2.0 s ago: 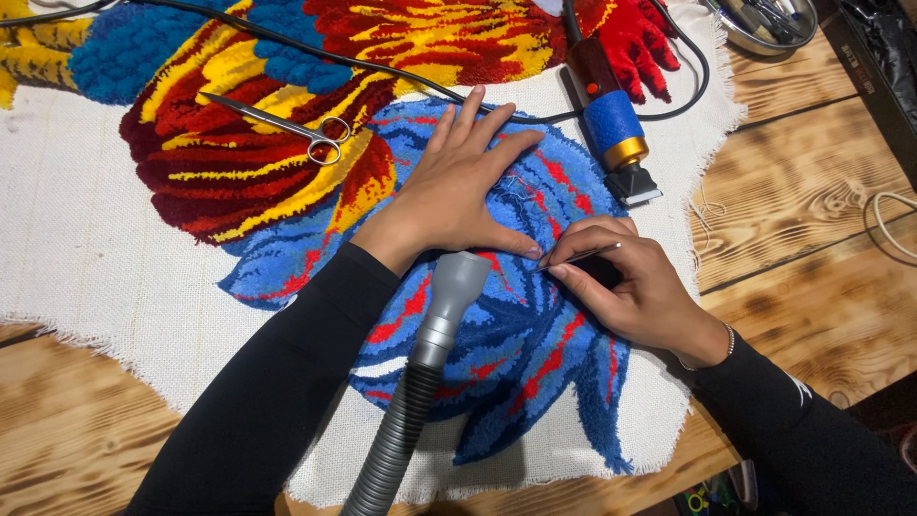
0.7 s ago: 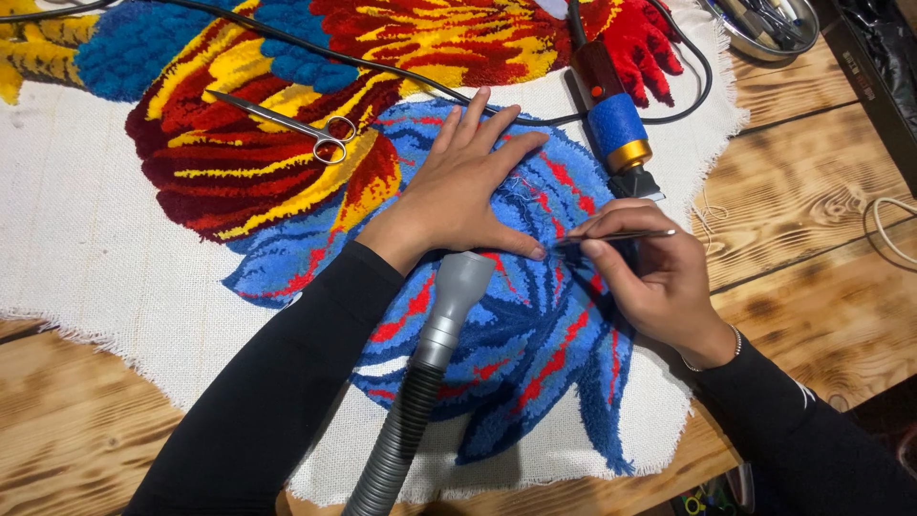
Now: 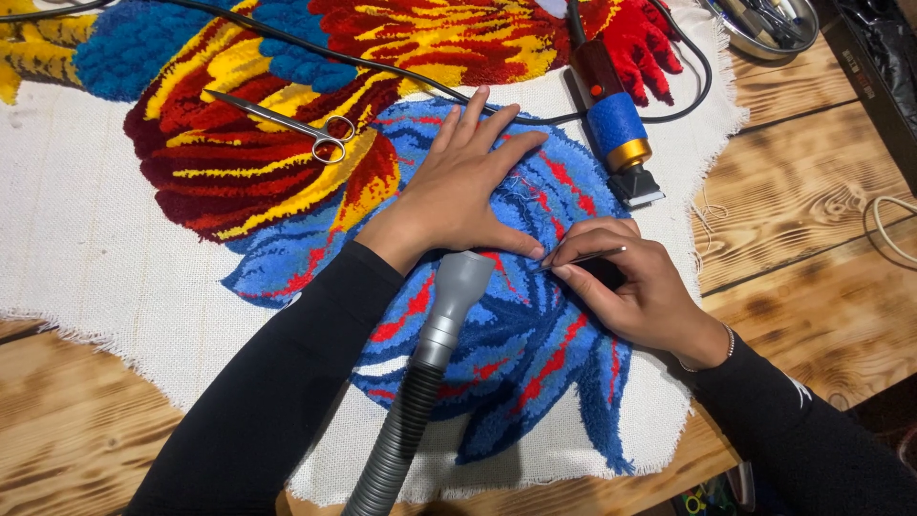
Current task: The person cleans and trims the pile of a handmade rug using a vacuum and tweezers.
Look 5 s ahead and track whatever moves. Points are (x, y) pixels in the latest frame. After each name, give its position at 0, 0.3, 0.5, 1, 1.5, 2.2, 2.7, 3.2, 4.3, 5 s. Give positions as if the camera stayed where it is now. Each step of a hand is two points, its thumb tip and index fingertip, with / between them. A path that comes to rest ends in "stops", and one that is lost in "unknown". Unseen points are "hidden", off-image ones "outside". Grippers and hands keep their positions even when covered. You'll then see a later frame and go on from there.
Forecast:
metal tweezers: (589, 257) (627, 226) (591, 255) (597, 248) (589, 257) (599, 252) (603, 244) (590, 255) (591, 255) (584, 239)
left hand: (533, 261)/(543, 136) (537, 265)/(544, 135) (535, 263)/(544, 136) (533, 264)/(543, 135) (534, 264)/(544, 136) (535, 265)/(544, 135) (536, 261)/(544, 135) (534, 265)/(544, 135) (533, 260)/(544, 135) (527, 314)/(512, 255)
right hand: (560, 274)/(559, 264) (600, 239)/(604, 221) (562, 273)/(562, 261) (571, 266)/(572, 256) (561, 275)/(559, 263) (571, 270)/(569, 258) (578, 261)/(577, 251) (562, 275)/(561, 261) (562, 274)/(559, 260) (563, 264)/(565, 245)

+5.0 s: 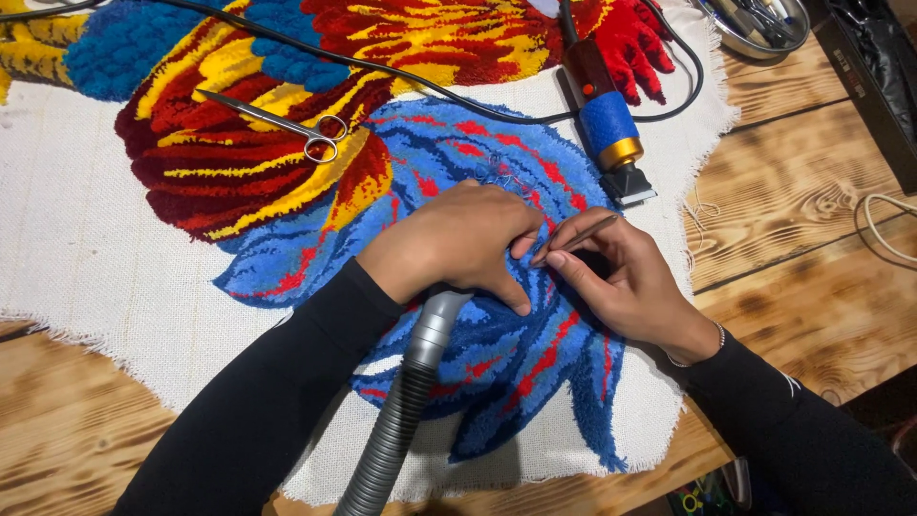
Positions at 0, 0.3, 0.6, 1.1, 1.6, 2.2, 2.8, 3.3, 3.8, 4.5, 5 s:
metal tweezers: (577, 239) (587, 231) (592, 232) (629, 212) (606, 249) (583, 256) (594, 243) (584, 255) (582, 256) (588, 252) (595, 242)
left hand: (521, 314)/(506, 255) (522, 314)/(511, 252) (525, 303)/(520, 242) (533, 210)/(528, 202) (537, 284)/(562, 169) (534, 256)/(544, 151) stops
right hand: (556, 263)/(559, 245) (571, 247)/(571, 238) (568, 249)/(574, 229) (599, 222)/(611, 204) (582, 266)/(581, 253) (555, 275)/(554, 261) (571, 261)/(566, 251) (557, 275)/(555, 263) (558, 277)/(554, 264) (562, 273)/(559, 264) (575, 260)/(570, 252)

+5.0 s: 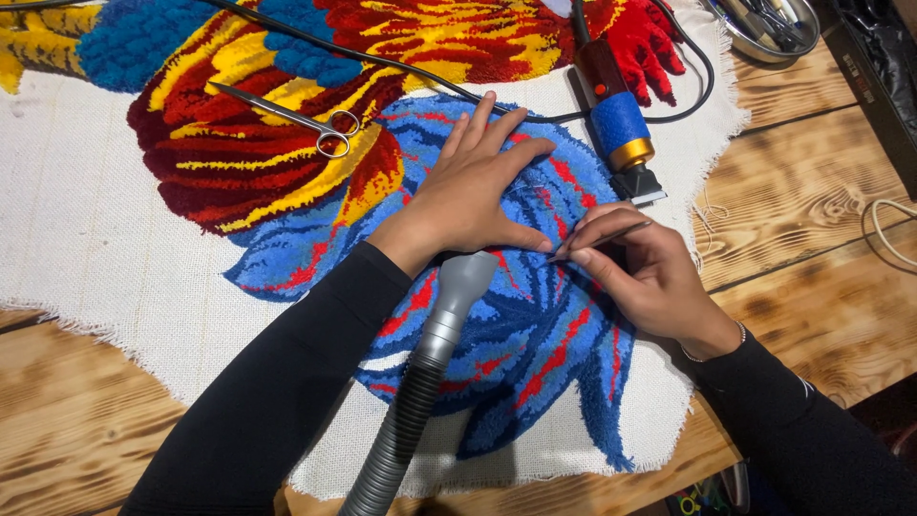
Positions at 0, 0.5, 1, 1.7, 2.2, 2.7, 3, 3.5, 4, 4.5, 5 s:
metal tweezers: (600, 241) (590, 254) (591, 254) (603, 244) (588, 255) (590, 255) (589, 255) (621, 227) (590, 255) (589, 253) (617, 239)
left hand: (541, 254)/(551, 144) (541, 255)/(551, 146) (540, 254)/(551, 145) (540, 253)/(551, 145) (540, 256)/(549, 145) (540, 255)/(550, 145) (541, 254)/(551, 145) (542, 253)/(552, 146) (541, 254)/(550, 145) (531, 274)/(558, 153) (537, 281)/(566, 156)
right hand: (580, 259)/(575, 250) (565, 275)/(559, 261) (566, 274)/(559, 263) (578, 263)/(571, 252) (564, 277)/(557, 264) (565, 278)/(556, 265) (565, 274)/(558, 264) (599, 240)/(602, 231) (568, 278)/(560, 265) (568, 275)/(566, 262) (593, 252)/(594, 239)

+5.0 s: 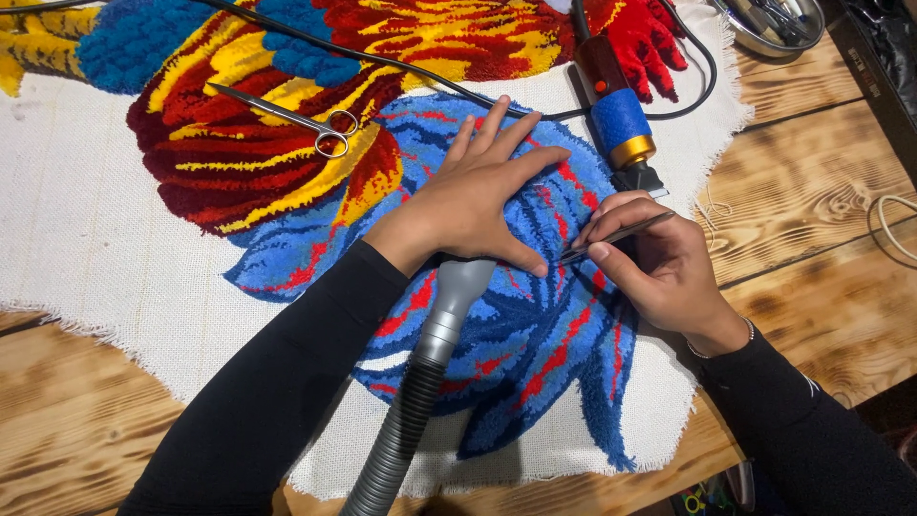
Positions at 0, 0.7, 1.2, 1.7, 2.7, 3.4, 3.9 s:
metal tweezers: (616, 236) (600, 244) (585, 248) (589, 245) (606, 252) (586, 261) (625, 226)
left hand: (536, 279)/(565, 154) (532, 263)/(552, 141) (531, 246)/(541, 135) (531, 246)/(540, 134) (543, 276)/(576, 151) (541, 265)/(563, 145) (542, 265)/(563, 144)
right hand: (592, 250)/(593, 236) (577, 259)/(576, 245) (559, 265)/(559, 249) (563, 264)/(562, 248) (580, 270)/(583, 259) (563, 284)/(558, 270) (606, 241)/(607, 231)

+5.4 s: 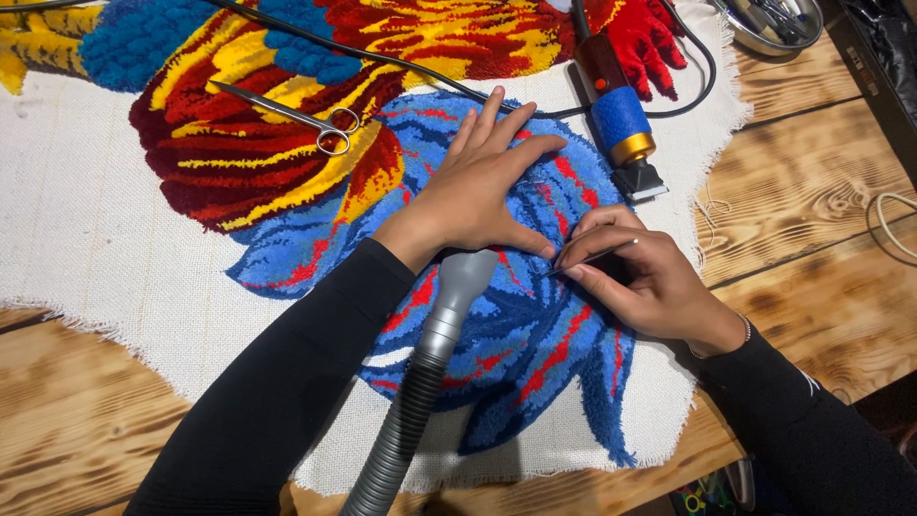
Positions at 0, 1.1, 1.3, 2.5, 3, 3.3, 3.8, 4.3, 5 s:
metal tweezers: (596, 255) (624, 234) (598, 259) (594, 260) (639, 220) (630, 228) (594, 258) (620, 231) (607, 241)
left hand: (542, 261)/(562, 143) (544, 259)/(563, 144) (542, 258)/(562, 143) (541, 258)/(562, 145) (534, 273)/(560, 240) (540, 258)/(536, 247) (544, 251)/(565, 168) (548, 253)/(562, 158) (546, 251)/(562, 155)
right hand: (573, 277)/(567, 265) (599, 252)/(598, 241) (571, 281)/(566, 269) (569, 282)/(563, 271) (608, 231)/(613, 219) (601, 240)/(606, 227) (568, 280)/(564, 267) (599, 242)/(598, 232) (586, 259)/(584, 250)

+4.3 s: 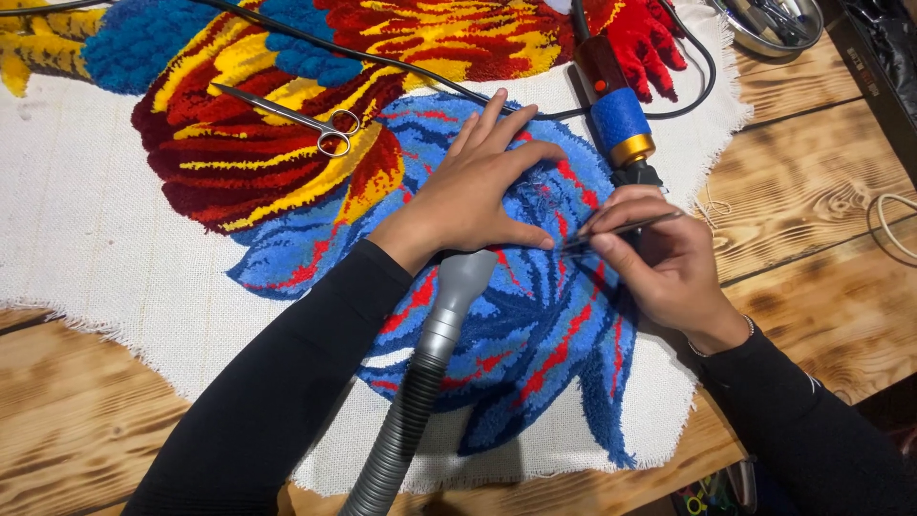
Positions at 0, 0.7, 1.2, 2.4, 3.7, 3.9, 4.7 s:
metal tweezers: (619, 231) (606, 241) (594, 253) stops
right hand: (597, 242)/(597, 231) (585, 259)/(583, 250) (570, 275)/(565, 262) stops

